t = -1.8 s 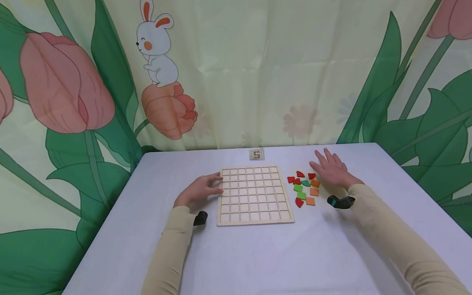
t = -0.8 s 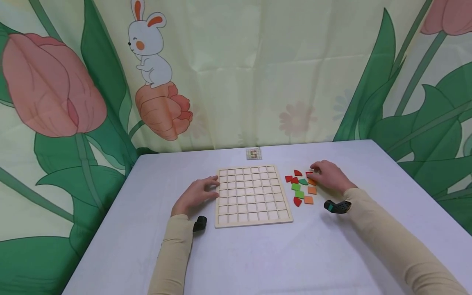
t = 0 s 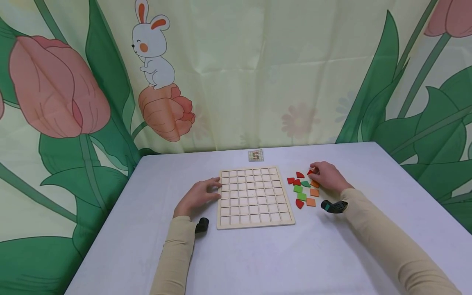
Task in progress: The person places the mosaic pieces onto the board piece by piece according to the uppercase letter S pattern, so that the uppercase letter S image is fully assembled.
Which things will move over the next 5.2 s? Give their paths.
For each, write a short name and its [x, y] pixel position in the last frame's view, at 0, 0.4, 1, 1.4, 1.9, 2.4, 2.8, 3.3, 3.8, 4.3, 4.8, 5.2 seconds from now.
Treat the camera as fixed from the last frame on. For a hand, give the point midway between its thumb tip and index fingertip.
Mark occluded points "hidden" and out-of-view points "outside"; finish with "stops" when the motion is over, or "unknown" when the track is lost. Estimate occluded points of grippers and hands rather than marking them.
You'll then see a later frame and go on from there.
red quarter-circle tile: [311, 172] [308, 168] [274, 169] [262, 173] [258, 177] stops
right hand: [312, 174] [308, 170] [275, 171] [262, 176] [260, 178] [259, 178] [259, 178] [264, 175] [307, 174] [319, 183] [316, 181] [315, 181]

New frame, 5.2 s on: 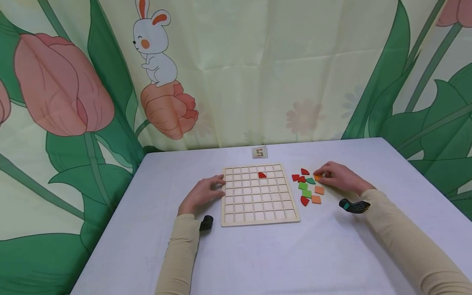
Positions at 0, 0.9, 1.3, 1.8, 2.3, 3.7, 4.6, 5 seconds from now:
orange square tile: [318, 178] [283, 170] [265, 173] [259, 174] [254, 176] stops
right hand: [319, 178] [284, 172] [268, 174] [259, 174] [255, 175] [259, 171] [313, 172] [306, 172]

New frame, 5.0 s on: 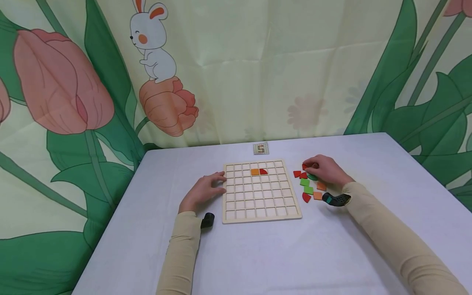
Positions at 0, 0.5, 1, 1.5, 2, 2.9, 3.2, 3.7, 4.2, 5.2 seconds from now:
red quarter-circle tile: [305, 166] [308, 161] [302, 165] [298, 164] [266, 165] [246, 173] stops
right hand: [307, 168] [308, 164] [305, 166] [301, 165] [269, 166] [249, 173] [249, 174] [249, 174] [259, 168] [319, 185]

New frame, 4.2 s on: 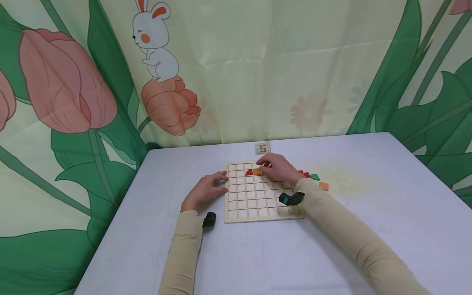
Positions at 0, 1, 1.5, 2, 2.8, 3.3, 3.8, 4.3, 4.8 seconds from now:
light green square tile: [310, 190] [310, 190] [310, 190] [309, 189] [310, 187] [308, 186] [302, 181] [285, 179] [257, 181]
right hand: [261, 167] [321, 184] [317, 191] [314, 192] [314, 189] [310, 188] [305, 182] [285, 180] [257, 183]

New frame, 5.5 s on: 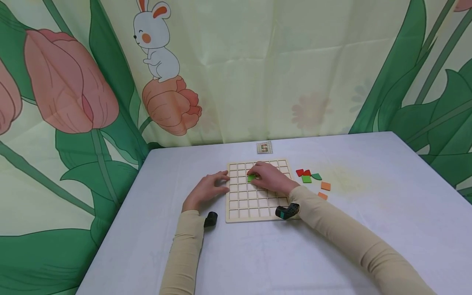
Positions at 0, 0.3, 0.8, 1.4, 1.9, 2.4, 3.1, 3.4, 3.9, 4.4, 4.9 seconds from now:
dark green quarter-circle tile: [316, 176] [316, 176] [316, 176] [316, 176] [316, 176] [316, 176] [315, 176] [314, 176] [313, 175] [313, 174] [285, 172]
right hand: [252, 179] [252, 179] [252, 180] [253, 179] [281, 175] [320, 175] [318, 177] [317, 178] [318, 175] [315, 176] [287, 174]

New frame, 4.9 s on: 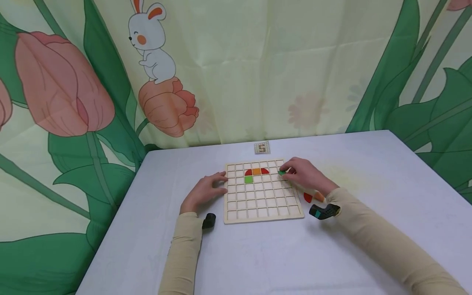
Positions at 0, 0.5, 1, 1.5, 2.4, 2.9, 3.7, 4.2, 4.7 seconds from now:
dark green quarter-circle tile: [282, 172] [250, 185] stops
right hand: [284, 174] [252, 188] [251, 188] [250, 188] [251, 188] [251, 188] [267, 181] [322, 177] [324, 183]

